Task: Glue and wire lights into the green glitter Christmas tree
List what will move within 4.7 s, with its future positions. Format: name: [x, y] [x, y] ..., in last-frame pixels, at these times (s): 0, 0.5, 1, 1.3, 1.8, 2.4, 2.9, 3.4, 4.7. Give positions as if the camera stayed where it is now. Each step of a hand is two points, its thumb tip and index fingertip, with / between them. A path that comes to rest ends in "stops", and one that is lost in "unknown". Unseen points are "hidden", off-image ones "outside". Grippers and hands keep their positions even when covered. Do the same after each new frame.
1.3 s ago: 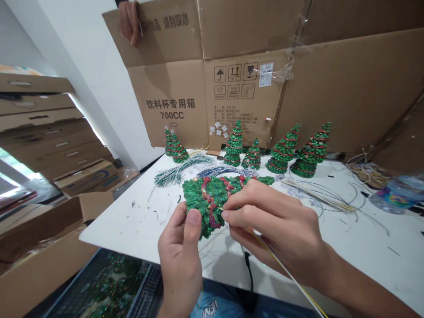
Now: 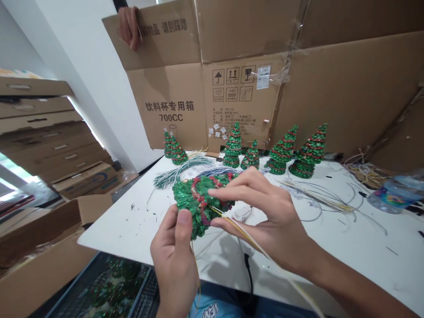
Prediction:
green glitter Christmas tree with red garland: [201, 198] [201, 198] [199, 194] [212, 190] [216, 193] [224, 186] [240, 167] [217, 189] [202, 213]
yellow and white LED wire: [262, 251] [283, 244] [262, 232] [257, 200] [258, 161] [228, 167] [192, 210] [184, 232] hidden
left hand: [186, 206]/[190, 201] [192, 202]/[189, 216] [179, 197]/[187, 203] [193, 197]/[197, 206] [219, 209]/[208, 214] [205, 203]/[201, 211] [184, 200]/[180, 202] [200, 210]/[205, 201] [204, 219]/[206, 218]
right hand: [214, 218]/[211, 201] [220, 207]/[213, 214] [214, 200]/[228, 209] [223, 168]/[226, 176] [226, 165]/[227, 174] [240, 155]/[234, 172] [260, 140]/[253, 158] [236, 163]/[229, 174] [207, 201]/[211, 194]

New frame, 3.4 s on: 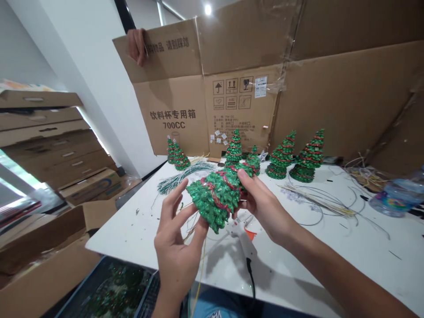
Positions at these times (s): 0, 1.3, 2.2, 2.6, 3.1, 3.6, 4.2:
green glitter Christmas tree with red garland: [219, 193] [205, 216] stops
left hand: [204, 214]/[208, 204] [207, 221]/[209, 220] [209, 220]/[208, 216] [209, 221]/[209, 223] [211, 222]/[212, 225] [207, 218]/[208, 218] [209, 219]/[210, 218]
right hand: [235, 170]/[230, 180] [209, 205]/[213, 198] unknown

